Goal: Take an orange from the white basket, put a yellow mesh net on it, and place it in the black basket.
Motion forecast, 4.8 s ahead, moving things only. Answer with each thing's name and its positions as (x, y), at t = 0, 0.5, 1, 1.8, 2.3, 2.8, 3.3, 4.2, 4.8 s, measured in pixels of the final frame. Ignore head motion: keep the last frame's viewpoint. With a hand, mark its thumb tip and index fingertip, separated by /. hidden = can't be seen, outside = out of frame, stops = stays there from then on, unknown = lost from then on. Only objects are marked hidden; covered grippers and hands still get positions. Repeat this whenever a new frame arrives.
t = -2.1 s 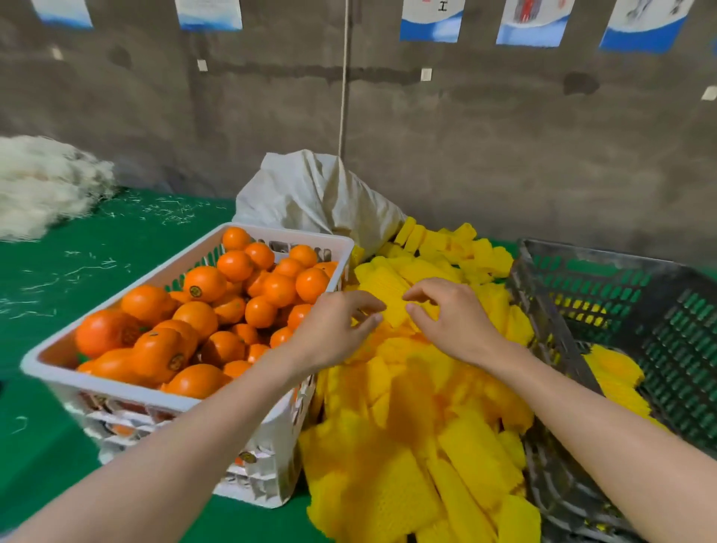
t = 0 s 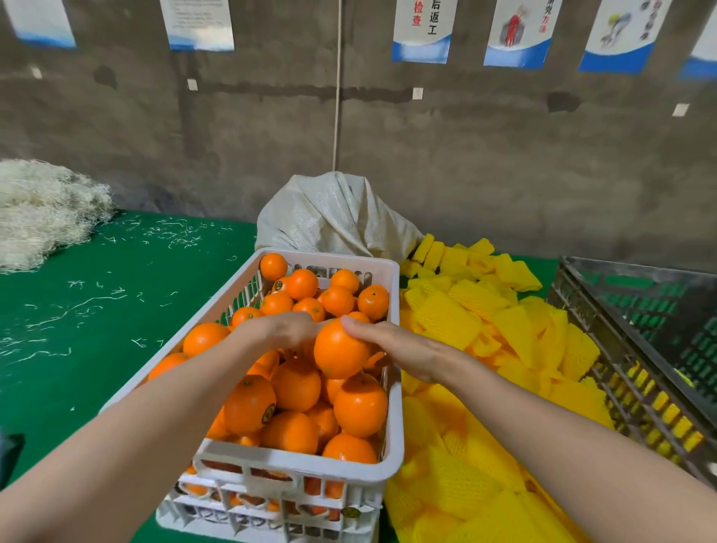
orange: (342, 348) (393, 352) (440, 345) (466, 332) (484, 343) (506, 363) (541, 373) (529, 381) (530, 394)
yellow mesh net: hidden hidden hidden (505, 400) (523, 440) (574, 426) (580, 391) (529, 379) (526, 393)
right hand: (339, 326)/(326, 337) (390, 378)/(385, 326) (446, 416)/(456, 355) (504, 400)/(492, 355) (519, 390)/(524, 399) (557, 369)/(543, 373) (582, 340)/(572, 357) (557, 343)/(543, 357) (546, 359)/(519, 357)

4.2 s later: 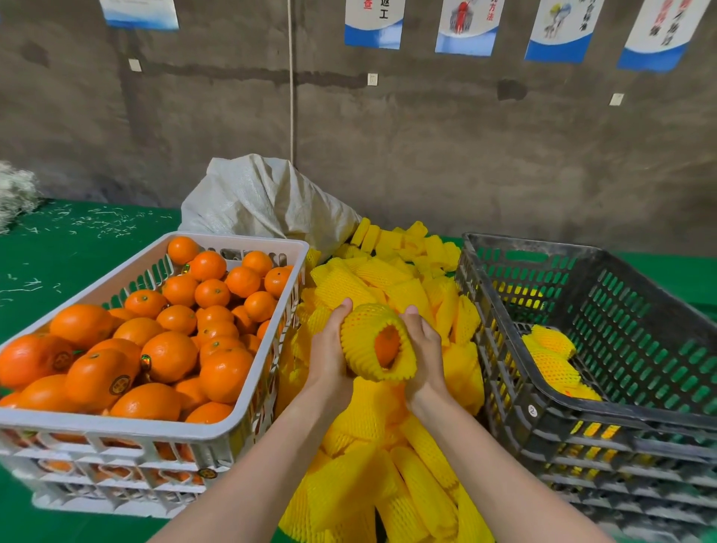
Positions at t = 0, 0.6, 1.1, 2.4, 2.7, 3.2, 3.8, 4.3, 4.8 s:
orange: (375, 341) (379, 354) (370, 354) (470, 305) (550, 301) hidden hidden hidden hidden
yellow mesh net: (375, 340) (376, 354) (371, 346) (468, 306) (548, 301) (555, 377) hidden hidden hidden
left hand: (354, 298)/(365, 306) (344, 313)/(352, 344) (355, 302)/(374, 328) (441, 278)/(454, 287) (527, 336)/(535, 331) (527, 342)/(533, 348) (501, 364)/(499, 345) (254, 318)/(270, 307) (232, 401)/(254, 340)
right hand: (404, 307)/(388, 320) (396, 322)/(376, 322) (390, 309)/(374, 324) (444, 313)/(458, 276) (524, 307)/(537, 283) (529, 387)/(521, 379) (491, 289)/(487, 289) (390, 364)/(386, 338) (382, 311)/(377, 295)

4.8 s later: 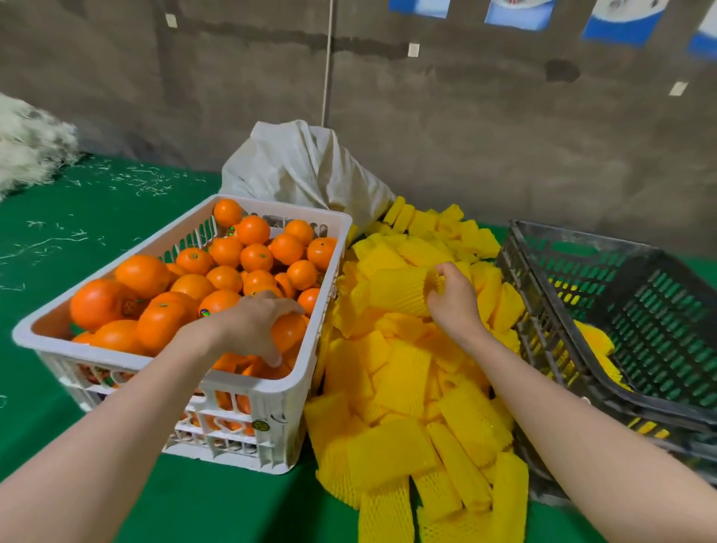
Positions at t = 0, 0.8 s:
orange: (287, 334) (352, 270)
yellow mesh net: (402, 291) (378, 282)
left hand: (283, 361)/(304, 306) (365, 270)/(359, 238)
right hand: (434, 290)/(428, 273) (373, 324)/(386, 306)

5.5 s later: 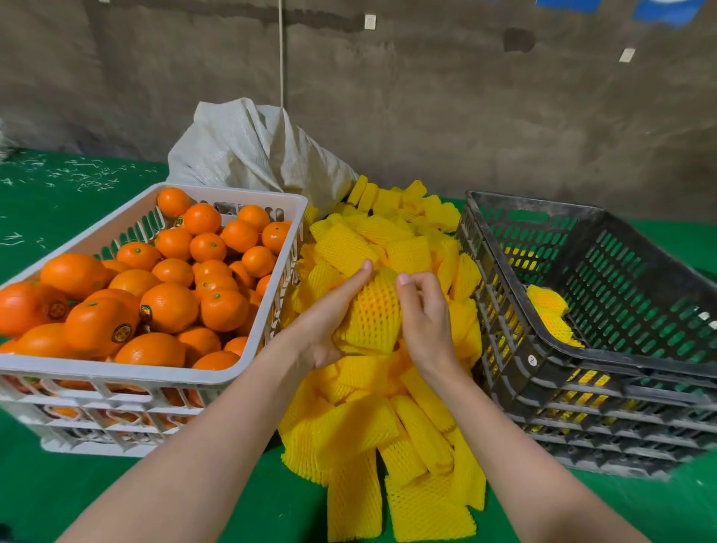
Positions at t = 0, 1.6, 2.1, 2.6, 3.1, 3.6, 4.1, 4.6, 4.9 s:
orange: (372, 311) (379, 330) (376, 315) (424, 304) (573, 276) hidden hidden hidden hidden
yellow mesh net: (371, 312) (381, 323) (375, 317) (424, 305) (570, 277) (561, 326) hidden hidden hidden
left hand: (370, 264)/(394, 297) (377, 300)/(398, 314) (379, 263)/(364, 285) (405, 263)/(416, 262) (549, 299)/(548, 296) (543, 305)/(541, 319) (505, 308)/(512, 302) (345, 307)/(348, 307) (288, 293)/(306, 282)
right hand: (395, 276)/(393, 287) (407, 262)/(413, 297) (399, 281)/(384, 278) (417, 298)/(431, 262) (551, 273)/(554, 247) (547, 349)/(518, 306) (513, 249)/(508, 248) (364, 353)/(370, 323) (372, 332)/(372, 316)

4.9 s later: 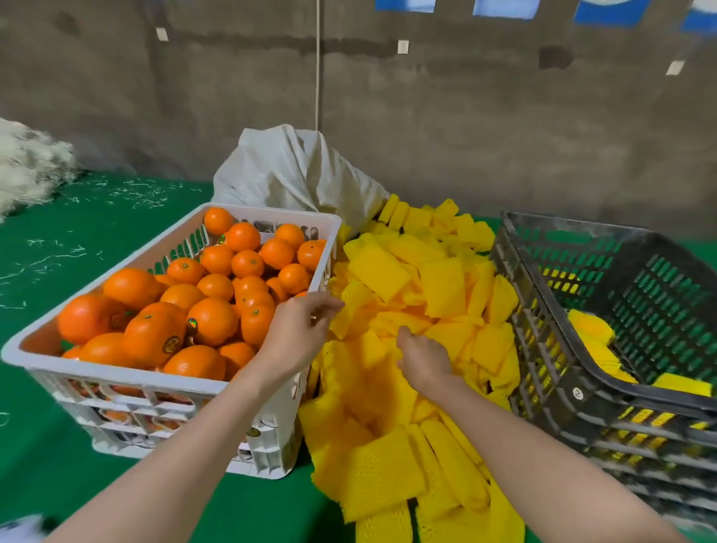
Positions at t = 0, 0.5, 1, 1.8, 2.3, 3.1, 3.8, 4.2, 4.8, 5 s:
orange: hidden hidden (319, 269) (368, 280) (358, 276) (371, 275) (394, 264) (377, 274) (383, 276) (385, 283)
yellow mesh net: hidden (375, 340) (354, 338) (404, 329) (407, 327) (405, 328) (385, 330) (378, 316) (390, 294) (387, 288)
left hand: (324, 313)/(341, 301) (258, 326)/(274, 299) (328, 276)/(313, 247) (375, 265)/(371, 252) (383, 271)/(359, 245) (365, 269)/(379, 250) (380, 248)/(388, 262) (353, 251)/(375, 266) (371, 253)/(393, 260) (366, 247)/(401, 254)
right hand: (404, 353)/(403, 337) (388, 328)/(387, 319) (370, 304)/(370, 293) (406, 276)/(395, 268) (387, 271)/(377, 299) (379, 273)/(377, 276) (396, 274)/(401, 279) (393, 243)/(395, 255) (404, 233)/(411, 263) (413, 234)/(421, 268)

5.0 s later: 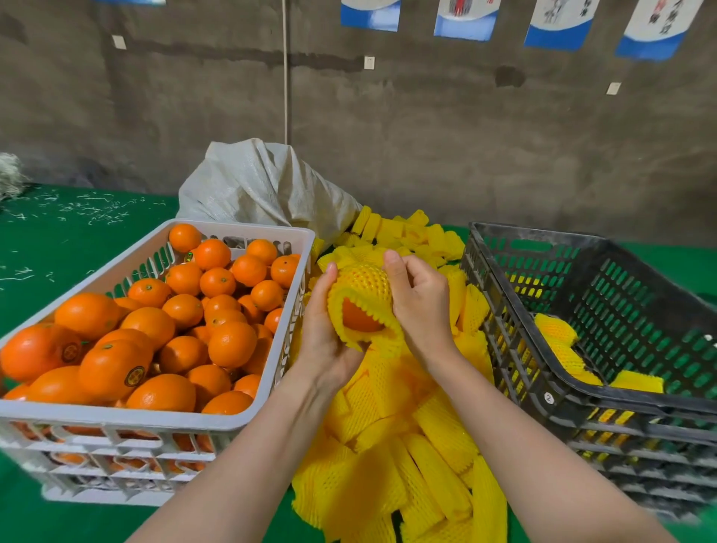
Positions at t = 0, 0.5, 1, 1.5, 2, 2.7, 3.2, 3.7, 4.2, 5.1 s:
orange: (362, 301) (368, 308) (374, 300) (375, 309) (370, 314) (376, 326) (399, 333) (392, 349) (395, 342) (382, 332)
yellow mesh net: (364, 306) (377, 317) (376, 310) (376, 311) (369, 317) (375, 329) (400, 339) (392, 353) (395, 343) (382, 330)
left hand: (342, 265)/(376, 271) (350, 265)/(376, 273) (324, 266)/(346, 293) (332, 267)/(346, 308) (350, 262)/(395, 283) (378, 280)/(402, 307) (360, 294)/(378, 320) (358, 290)/(367, 331) (378, 297)/(403, 316) (371, 302)/(390, 309)
right hand: (388, 251)/(397, 285) (382, 254)/(398, 291) (386, 261)/(369, 285) (385, 270)/(365, 280) (390, 277)/(388, 286) (389, 274)/(409, 311) (416, 294)/(401, 311) (402, 304)/(376, 318) (415, 312)/(419, 318) (392, 322)/(394, 301)

